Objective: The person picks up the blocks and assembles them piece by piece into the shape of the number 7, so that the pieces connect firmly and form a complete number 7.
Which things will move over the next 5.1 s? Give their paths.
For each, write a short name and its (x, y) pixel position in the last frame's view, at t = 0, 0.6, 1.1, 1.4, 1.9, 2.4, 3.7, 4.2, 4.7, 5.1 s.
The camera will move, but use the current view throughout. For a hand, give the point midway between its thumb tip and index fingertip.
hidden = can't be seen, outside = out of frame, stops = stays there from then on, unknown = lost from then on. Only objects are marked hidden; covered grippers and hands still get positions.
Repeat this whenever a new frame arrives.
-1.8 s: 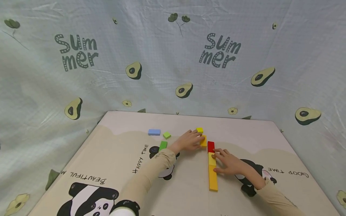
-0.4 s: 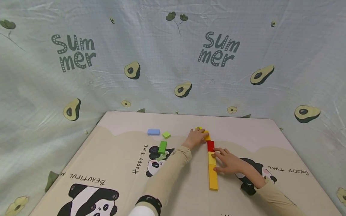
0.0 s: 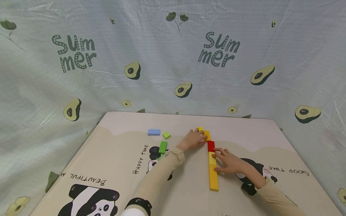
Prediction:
left hand: (204, 140) (206, 142) (208, 142) (209, 143) (209, 143) (209, 143) (198, 136) stops

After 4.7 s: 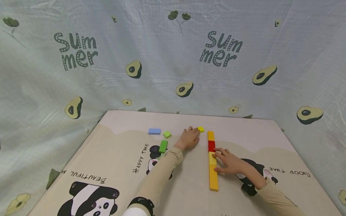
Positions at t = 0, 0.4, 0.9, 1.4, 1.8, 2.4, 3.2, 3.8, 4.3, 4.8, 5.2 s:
small yellow square block: (201, 129) (203, 129) (206, 129) (208, 128) stops
left hand: (198, 135) (199, 134) (202, 134) (204, 133) (206, 133) (206, 133) (207, 133) (202, 133) (193, 137) (179, 141) (171, 145)

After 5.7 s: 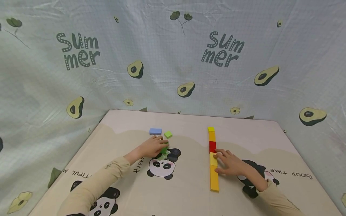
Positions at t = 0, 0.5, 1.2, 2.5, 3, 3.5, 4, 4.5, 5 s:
green rectangular block: (164, 149) (164, 149) (163, 149) (169, 149) (177, 147) (188, 141) (196, 135) (202, 134) (202, 138)
left hand: (164, 147) (162, 148) (162, 150) (167, 150) (175, 147) (185, 142) (194, 136) (199, 135) (199, 138)

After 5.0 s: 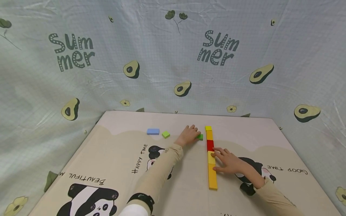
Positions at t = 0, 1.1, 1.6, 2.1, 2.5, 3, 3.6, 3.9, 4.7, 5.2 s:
green rectangular block: (200, 137) (197, 137) (197, 137) (198, 134) (198, 134) (198, 131) stops
left hand: (197, 137) (189, 141) (190, 141) (192, 140) (193, 139) (193, 136) (195, 134) stops

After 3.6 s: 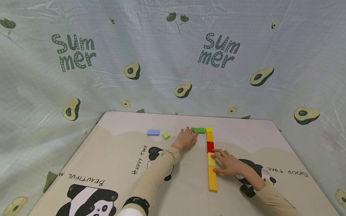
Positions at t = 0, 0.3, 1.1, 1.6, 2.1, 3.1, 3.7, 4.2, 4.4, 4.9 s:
left hand: (195, 135) (195, 135) (195, 135) (195, 135) (193, 136) (171, 136) (163, 137) stops

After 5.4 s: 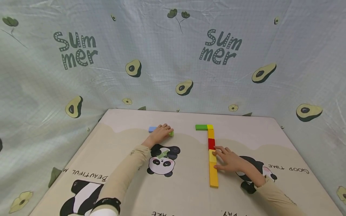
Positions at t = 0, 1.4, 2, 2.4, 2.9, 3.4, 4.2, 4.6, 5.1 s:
small light green square block: (171, 133) (190, 129) (193, 129) (193, 130) (192, 130) (192, 129) stops
left hand: (169, 134) (188, 129) (190, 129) (191, 130) (189, 131) (187, 134) (188, 133) stops

